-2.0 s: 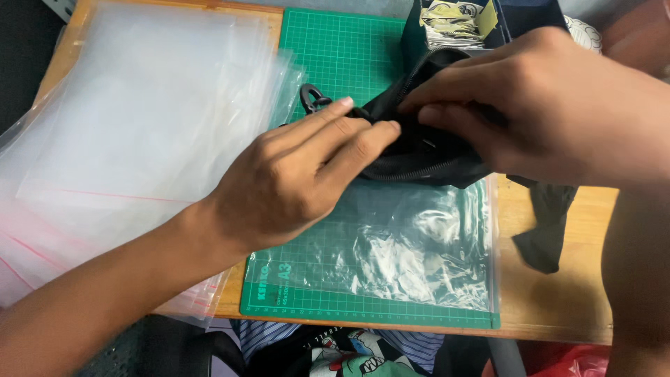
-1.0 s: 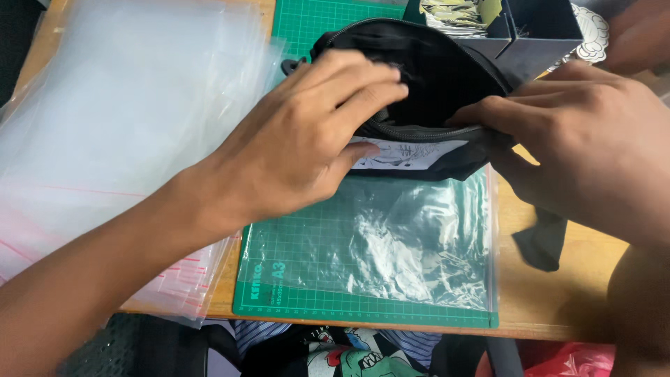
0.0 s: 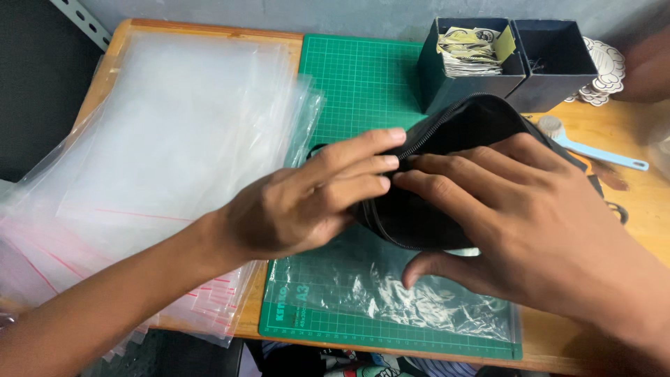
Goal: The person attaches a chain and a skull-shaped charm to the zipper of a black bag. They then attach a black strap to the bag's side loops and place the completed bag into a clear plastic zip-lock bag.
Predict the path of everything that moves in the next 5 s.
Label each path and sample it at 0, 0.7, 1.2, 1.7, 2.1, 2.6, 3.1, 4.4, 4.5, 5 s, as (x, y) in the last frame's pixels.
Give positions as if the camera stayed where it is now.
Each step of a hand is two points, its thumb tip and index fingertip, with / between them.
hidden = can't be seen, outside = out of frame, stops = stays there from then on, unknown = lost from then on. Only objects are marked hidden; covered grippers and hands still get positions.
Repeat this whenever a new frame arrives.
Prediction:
black zipper pouch with Shanks patch and skull charm: (450, 168) (443, 223) (455, 214) (449, 199) (456, 156) (436, 170) (415, 223) (436, 222) (441, 219) (453, 215)
left hand: (366, 197)/(381, 188) (374, 313)/(357, 215) (392, 202)/(388, 188) (398, 270)/(395, 166) (385, 193)/(386, 143) (348, 136)/(341, 119) (353, 157)/(346, 165) (553, 261)/(526, 224) (568, 259)/(538, 229) (567, 255)/(543, 211)
right hand: (399, 277)/(409, 183) (396, 248)/(410, 221) (405, 227)/(440, 229) (419, 209)/(421, 200) (488, 212)/(505, 112) (540, 120)/(549, 112) (532, 228)/(502, 194) (569, 237)/(547, 206) (566, 270)/(538, 208) (562, 239)/(571, 182)

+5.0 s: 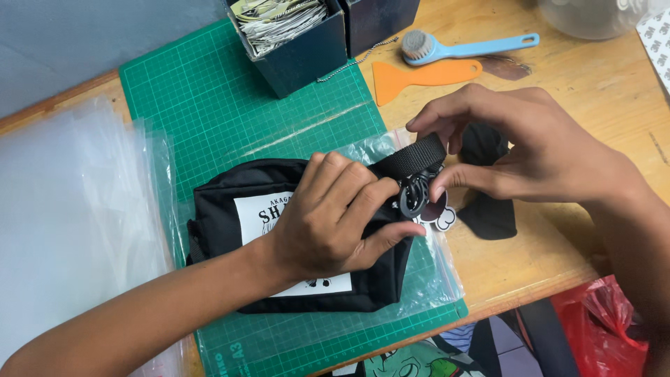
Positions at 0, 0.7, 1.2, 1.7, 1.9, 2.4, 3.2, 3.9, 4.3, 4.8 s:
black zipper pouch with Shanks patch and skull charm: (301, 236) (300, 234) (298, 235) (299, 235) (297, 237) (299, 240) (324, 249) (298, 245) (294, 251) (289, 272)
left hand: (424, 233)/(391, 187) (413, 213)/(396, 155) (411, 212)/(371, 186) (411, 219)/(390, 212) (405, 222)/(383, 217) (393, 194)/(375, 154) (357, 174)/(363, 170) (337, 179)/(354, 167) (318, 181)/(367, 173) (371, 225)/(379, 212)
right hand: (438, 194)/(421, 128) (418, 174)/(405, 112) (399, 167)/(423, 98) (398, 151)/(436, 120) (387, 168)/(393, 151) (377, 204)/(366, 168) (384, 193)/(378, 164) (400, 213)/(387, 187) (399, 208)/(387, 173) (393, 233)/(389, 221)

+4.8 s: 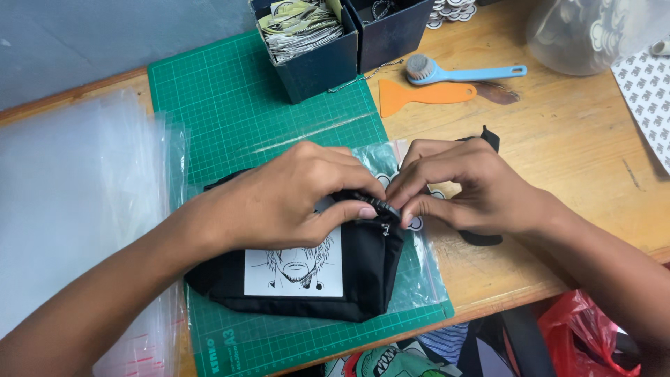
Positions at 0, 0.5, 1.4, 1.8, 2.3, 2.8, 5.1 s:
black zipper pouch with Shanks patch and skull charm: (298, 249) (310, 251) (320, 248) (321, 246) (332, 238) (342, 244) hidden
clear plastic zip-lock bag: (415, 274) (415, 274) (415, 274) (415, 274) (415, 274) (415, 274) (258, 233)
left hand: (376, 210)/(383, 201) (372, 167)/(382, 169) (392, 189)/(372, 143) (409, 220)/(372, 178) (374, 180)/(346, 127) (367, 190)/(325, 188) (221, 224)/(203, 189)
right hand: (395, 221)/(391, 211) (405, 182)/(403, 158) (403, 162)/(389, 146) (415, 232)/(394, 221) (390, 187)/(377, 129) (418, 245)/(374, 146) unknown

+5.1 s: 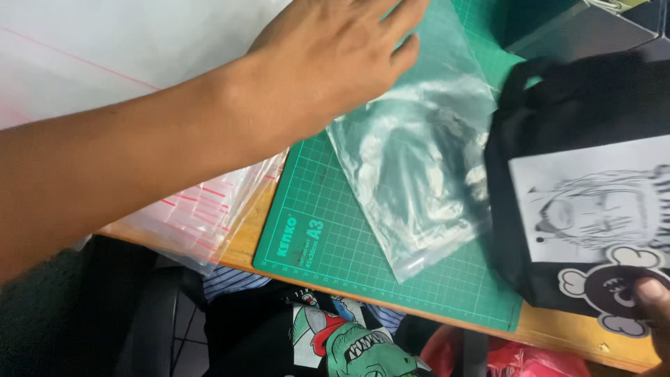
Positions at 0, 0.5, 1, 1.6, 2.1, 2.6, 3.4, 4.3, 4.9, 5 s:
black zipper pouch with Shanks patch and skull charm: hidden (573, 168) (557, 195) (605, 151) (575, 159) (578, 165) (539, 189) (474, 253) stops
clear plastic zip-lock bag: (414, 157) (412, 81) (412, 81) (412, 81) (412, 81) (399, 145) (441, 61) (466, 70) (468, 53) (465, 50)
left hand: (370, 119)/(398, 69) (578, 178)/(586, 109) (620, 73)/(598, 128) outside (590, 133)/(604, 108) (522, 95)/(528, 79) (439, 125)/(423, 118) (431, 164)/(437, 144) (439, 156)/(441, 144) (438, 157)/(440, 141)

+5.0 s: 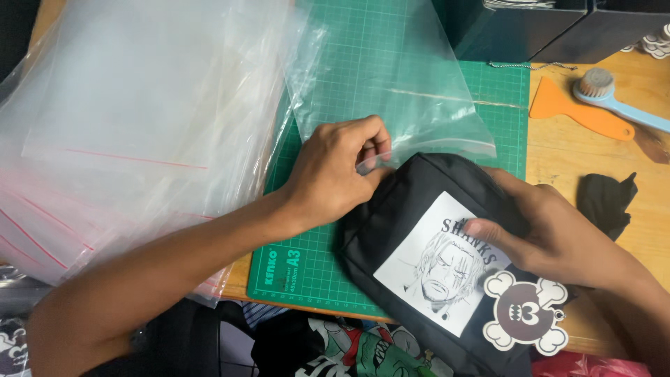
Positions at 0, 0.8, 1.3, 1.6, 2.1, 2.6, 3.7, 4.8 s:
black zipper pouch with Shanks patch and skull charm: (445, 257) (454, 266) (458, 266) (467, 263) (473, 257) (486, 241) (487, 234) (513, 205)
clear plastic zip-lock bag: (382, 79) (394, 81) (393, 85) (381, 89) (385, 89) (380, 91) (398, 85) (462, 82)
left hand: (388, 171)/(378, 160) (402, 175)/(402, 166) (393, 186)/(401, 164) (395, 189)/(401, 171) (374, 180)/(403, 171) (376, 181)/(409, 170) (356, 179)/(401, 150) (360, 108)/(348, 165)
right hand: (466, 227)/(454, 180) (481, 219)/(460, 154) (473, 205)/(460, 177) (485, 193)/(467, 149) (482, 188)/(469, 160) (503, 164)/(500, 145) (532, 150)/(522, 126) (642, 145)/(648, 127)

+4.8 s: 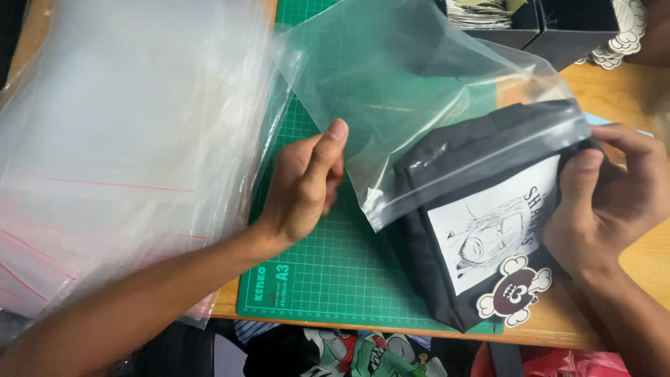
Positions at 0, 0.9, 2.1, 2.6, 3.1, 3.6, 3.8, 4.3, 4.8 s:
black zipper pouch with Shanks patch and skull charm: (487, 209) (466, 192) (438, 213) (435, 215) (440, 201) (421, 190) (419, 187) (415, 192) (425, 176)
clear plastic zip-lock bag: (429, 99) (407, 71) (411, 80) (422, 91) (420, 78) (399, 74) (393, 71) (394, 83) (412, 83)
left hand: (337, 126)/(329, 180) (300, 99)/(305, 59) (377, 174)/(370, 112) (388, 181)/(387, 125) (392, 189)/(396, 171) (381, 169)/(372, 161) (373, 163)/(345, 84) (375, 172)/(353, 89) (390, 180)/(392, 141)
right hand: (594, 150)/(598, 133) (537, 114)/(551, 97) (484, 184)/(545, 126) (466, 197)/(548, 142) (488, 179)/(556, 125) (467, 173)/(534, 119) (462, 177)/(529, 119) (463, 180)/(524, 124) (476, 172)/(562, 120)

